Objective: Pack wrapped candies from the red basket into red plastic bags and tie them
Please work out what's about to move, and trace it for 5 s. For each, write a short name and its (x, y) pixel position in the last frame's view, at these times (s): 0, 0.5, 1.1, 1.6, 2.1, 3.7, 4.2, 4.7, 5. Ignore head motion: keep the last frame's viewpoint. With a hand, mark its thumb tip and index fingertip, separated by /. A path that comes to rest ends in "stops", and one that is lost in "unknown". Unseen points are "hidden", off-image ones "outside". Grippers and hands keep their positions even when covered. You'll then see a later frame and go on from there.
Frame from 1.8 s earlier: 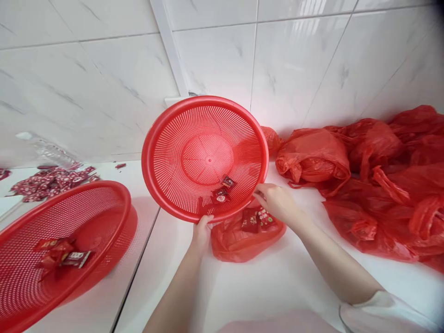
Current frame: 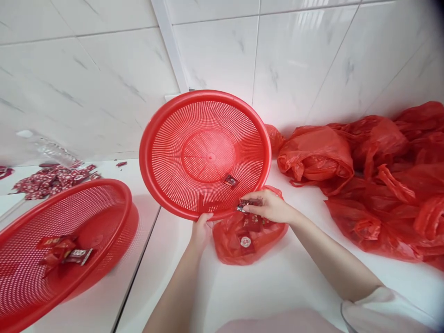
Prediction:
large red plastic basket: (207, 155) (237, 159) (199, 153) (204, 114) (259, 90) (25, 306) (36, 294) (30, 278) (30, 278)
red plastic basket: (61, 250) (61, 250) (61, 250) (61, 250) (61, 250) (182, 173) (181, 174) (183, 174) (185, 174)
dark wrapped candy: (246, 204) (244, 214) (243, 225) hidden hidden hidden hidden hidden hidden
small dark red wrapped candy: (230, 181) (247, 184) (256, 221) hidden hidden hidden hidden hidden hidden
left hand: (214, 212)/(218, 206) (225, 220)/(226, 210) (209, 211)/(209, 204) (193, 216)/(195, 207) (136, 216)/(135, 209) (191, 206)/(197, 204) (194, 207)/(199, 206) unknown
right hand: (244, 210)/(237, 207) (243, 206)/(242, 185) (251, 208)/(249, 217) (260, 179)/(252, 175) (281, 165)/(275, 163) (136, 289)/(113, 313) (127, 267)/(105, 284) (165, 236)/(159, 241) (258, 186)/(252, 190)

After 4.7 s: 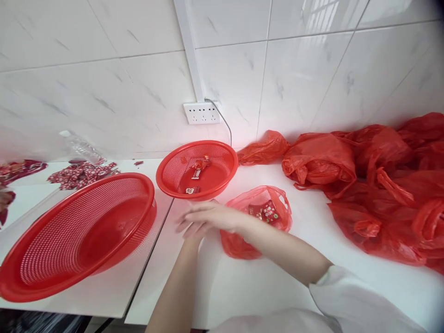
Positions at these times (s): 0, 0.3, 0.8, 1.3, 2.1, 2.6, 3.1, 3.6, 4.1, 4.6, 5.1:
red plastic bag: (257, 219) (257, 222) (253, 213) (255, 216) (256, 209) (276, 192) (268, 240) (258, 231) (250, 205) (254, 225) (249, 223)
right hand: (184, 217)/(177, 222) (263, 180)/(257, 185) (274, 184)/(277, 192) (242, 214)/(245, 217) (260, 202)/(247, 184) (331, 160)/(324, 149) (269, 214)/(247, 206) (273, 196)/(263, 183) (270, 204)/(264, 202) (253, 214)/(242, 180) (264, 181)/(267, 192)

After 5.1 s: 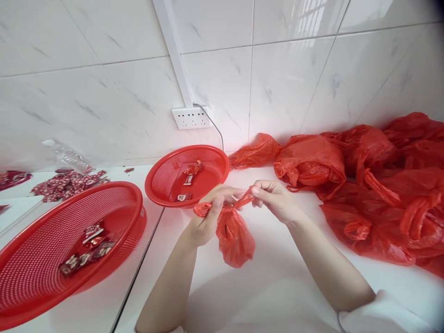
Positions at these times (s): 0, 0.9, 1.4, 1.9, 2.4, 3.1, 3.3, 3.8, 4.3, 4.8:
red plastic bag: (234, 236) (253, 216) (264, 218) outside (402, 168) stops
red plastic bag: (256, 153) (256, 153) (256, 153) (256, 153) (256, 153) (256, 153) (256, 151) (248, 163) (257, 197) (246, 196)
left hand: (220, 198)/(242, 192) (223, 198)/(213, 214) (224, 199)/(224, 202) (224, 202)/(224, 200) (224, 204)/(224, 200) (221, 204)/(221, 199) (220, 203)/(220, 199) (221, 202)/(222, 199) (217, 187)/(219, 184) (209, 199)/(201, 172)
right hand: (251, 189)/(255, 200) (285, 172)/(296, 187) (268, 206)/(259, 205) outside unknown

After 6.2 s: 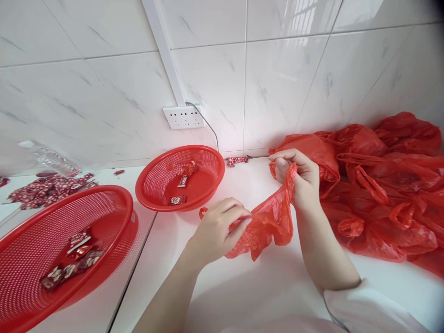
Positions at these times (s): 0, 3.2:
red plastic bag: (262, 225) (230, 207)
left hand: (246, 220)/(251, 222) (204, 216)/(205, 207)
right hand: (281, 160)/(271, 162) (238, 205)/(242, 199)

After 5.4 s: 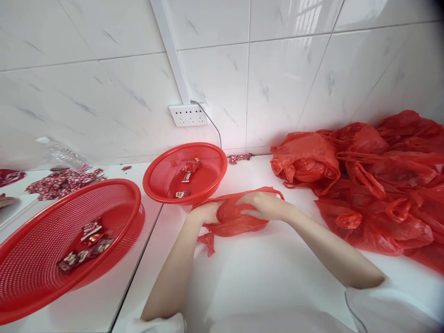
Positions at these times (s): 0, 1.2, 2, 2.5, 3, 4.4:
red plastic basket: (185, 173) (185, 173) (185, 173) hidden hidden (217, 149)
red plastic bag: (236, 216) (242, 210) (244, 212) (237, 214) stops
small red plastic scrap: hidden (268, 180) (257, 158) (261, 173) stops
right hand: (245, 215)/(236, 211) (284, 173)/(288, 181) (263, 169)/(259, 158) (261, 170)/(256, 158) (275, 173)/(269, 169) (257, 177)/(252, 176)

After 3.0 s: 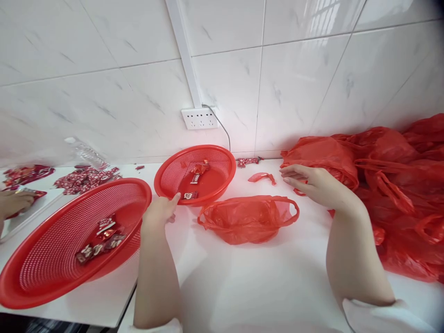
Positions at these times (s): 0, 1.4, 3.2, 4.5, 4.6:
red plastic basket: hidden (226, 153) (215, 150) stops
long dark red candy with white lettering: (196, 178) (196, 178) hidden (247, 219) (247, 219)
dark red candy with white logo: (190, 195) (190, 195) (190, 195) (242, 207) (246, 208)
right hand: (286, 179)/(280, 174) (268, 183)/(261, 181) unknown

